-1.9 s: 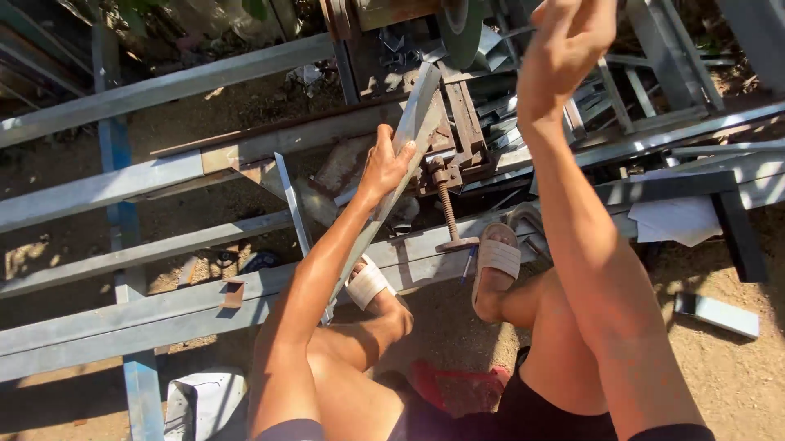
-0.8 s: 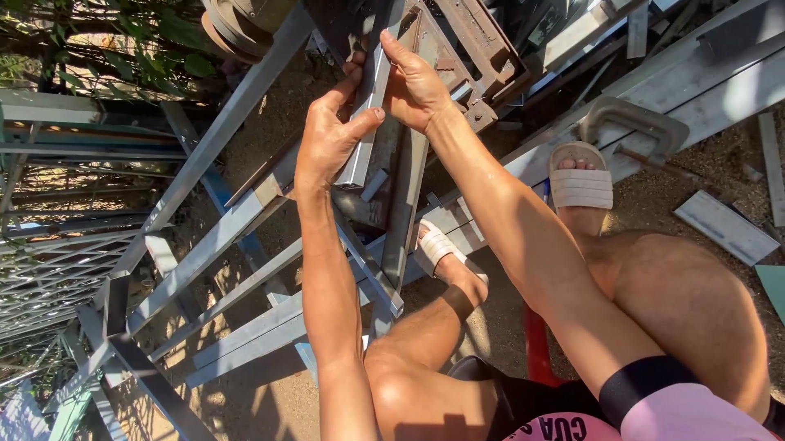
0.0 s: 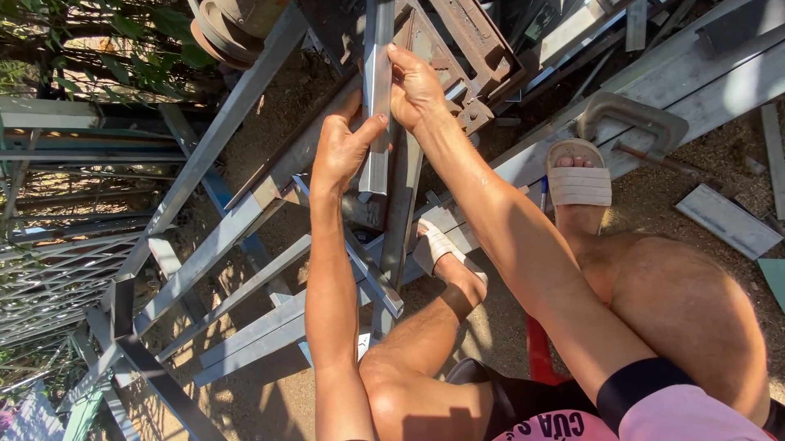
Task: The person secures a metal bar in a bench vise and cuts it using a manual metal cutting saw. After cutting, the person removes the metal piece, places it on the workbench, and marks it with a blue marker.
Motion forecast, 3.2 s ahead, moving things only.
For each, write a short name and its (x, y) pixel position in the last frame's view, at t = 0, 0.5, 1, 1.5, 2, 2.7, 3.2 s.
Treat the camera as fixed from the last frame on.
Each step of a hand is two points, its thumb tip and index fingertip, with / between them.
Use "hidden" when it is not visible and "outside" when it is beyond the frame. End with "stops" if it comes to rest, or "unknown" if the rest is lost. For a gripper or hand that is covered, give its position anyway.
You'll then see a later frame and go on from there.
short galvanized square metal tube: (378, 93) (373, 93) (361, 92) (363, 67) (363, 73) (349, 65) (357, 91)
left hand: (386, 115)/(386, 94) (376, 121)/(376, 96) (361, 111)/(370, 103) (361, 116)/(359, 80) (362, 126)/(341, 84) (333, 141)/(315, 115) (326, 140)/(315, 99)
right hand: (387, 47)/(385, 48) (387, 54)/(391, 48) (367, 43)/(368, 56) (370, 44)/(373, 55) (373, 49)/(370, 54) (362, 61)/(361, 53) (365, 100)/(371, 72)

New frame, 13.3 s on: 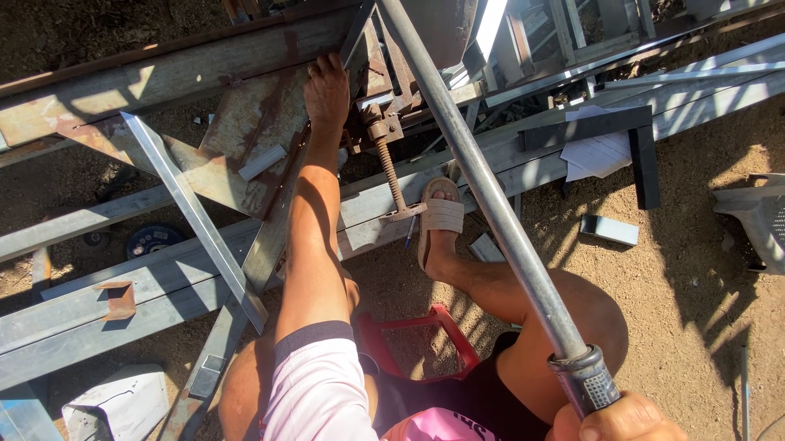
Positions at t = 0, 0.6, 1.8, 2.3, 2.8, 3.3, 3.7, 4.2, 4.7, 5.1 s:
right hand: (562, 396)/(584, 434) (558, 396)/(589, 430) (563, 411)/outside (561, 414)/outside (571, 400)/outside (590, 386)/outside (571, 385)/outside (562, 406)/outside (557, 415)/outside (554, 401)/outside

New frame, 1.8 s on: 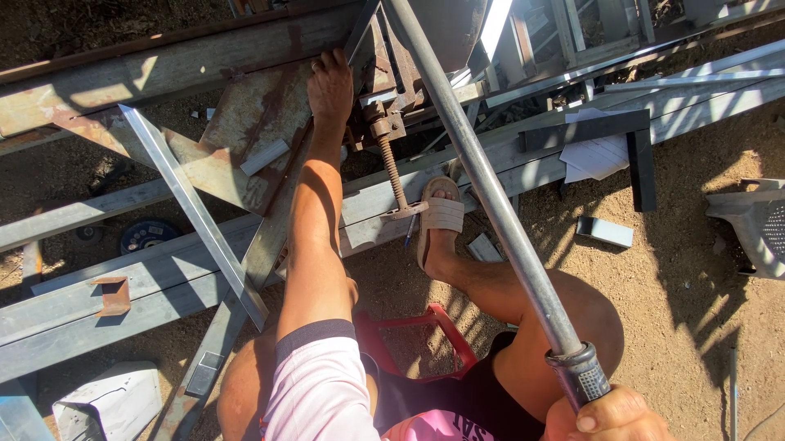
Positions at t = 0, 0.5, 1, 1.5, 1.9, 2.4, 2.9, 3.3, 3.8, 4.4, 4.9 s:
right hand: (568, 411)/outside (564, 413)/outside (574, 400)/outside (592, 385)/outside (573, 385)/outside (564, 406)/outside (560, 414)/(557, 440) (556, 400)/outside (567, 427)/outside (566, 432)/outside (559, 430)/outside

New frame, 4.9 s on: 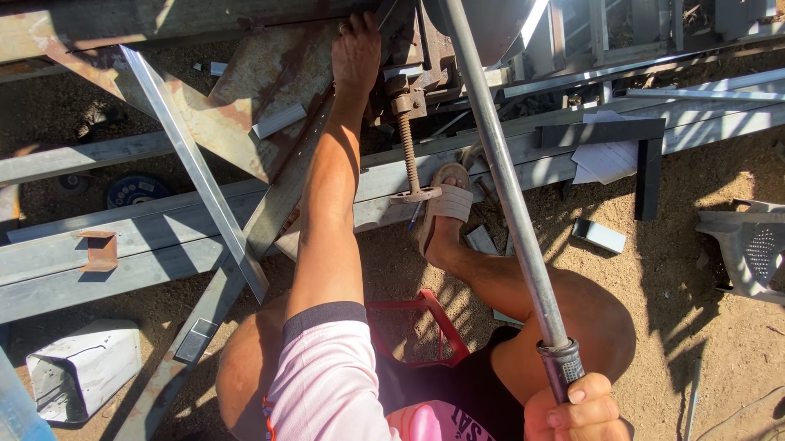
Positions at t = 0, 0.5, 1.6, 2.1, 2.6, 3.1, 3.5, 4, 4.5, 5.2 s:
chop saw arm with long steel lever handle: (507, 183) (503, 178) (500, 176) (500, 174) (499, 172) (500, 169) (498, 170) (496, 159) (498, 158) (490, 155)
left hand: (366, 32)/(363, 20) (366, 31)/(363, 19) (373, 31)/(363, 13) (365, 32)/(363, 15) (365, 31)/(363, 18) (365, 31)/(362, 15) (369, 41)/(371, 34) (364, 26)/(366, 12) (367, 25)/(371, 19) (368, 25)/(371, 21)
right hand: (572, 435)/outside (587, 415)/(567, 431) (575, 410)/(552, 433) (574, 414)/(553, 428) (563, 423)/(547, 426) (574, 403)/(551, 423) (560, 400)/(545, 424) (557, 407)/(541, 416) (576, 416)/(545, 412) (574, 407)/(535, 418)

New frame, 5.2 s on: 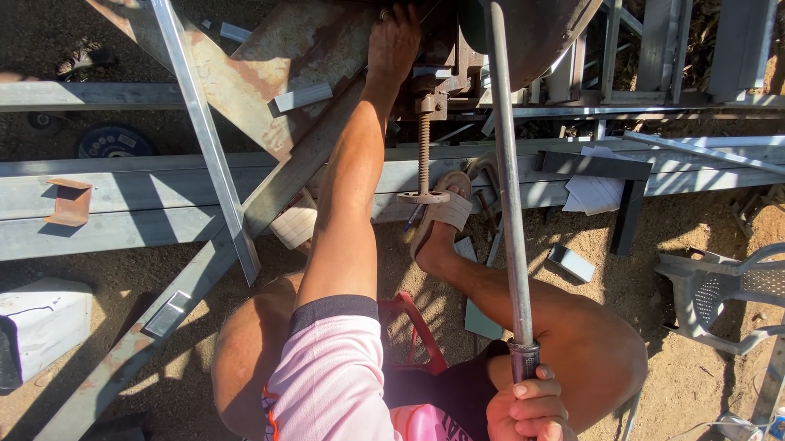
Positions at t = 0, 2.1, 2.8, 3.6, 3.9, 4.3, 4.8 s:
short galvanized square metal tube: hidden (527, 237) (473, 214) (505, 131) (488, 145) (489, 137) (487, 149)
left hand: (402, 21)/(406, 17) (520, 282)/(515, 272) (477, 305)/(464, 273) (495, 319)/(476, 279) stops
right hand: (561, 427)/(519, 433) outside (469, 219)/(464, 218) (478, 161)/(504, 157) (472, 165)/(479, 168) (467, 161)/(486, 159) (472, 148)/(473, 153)

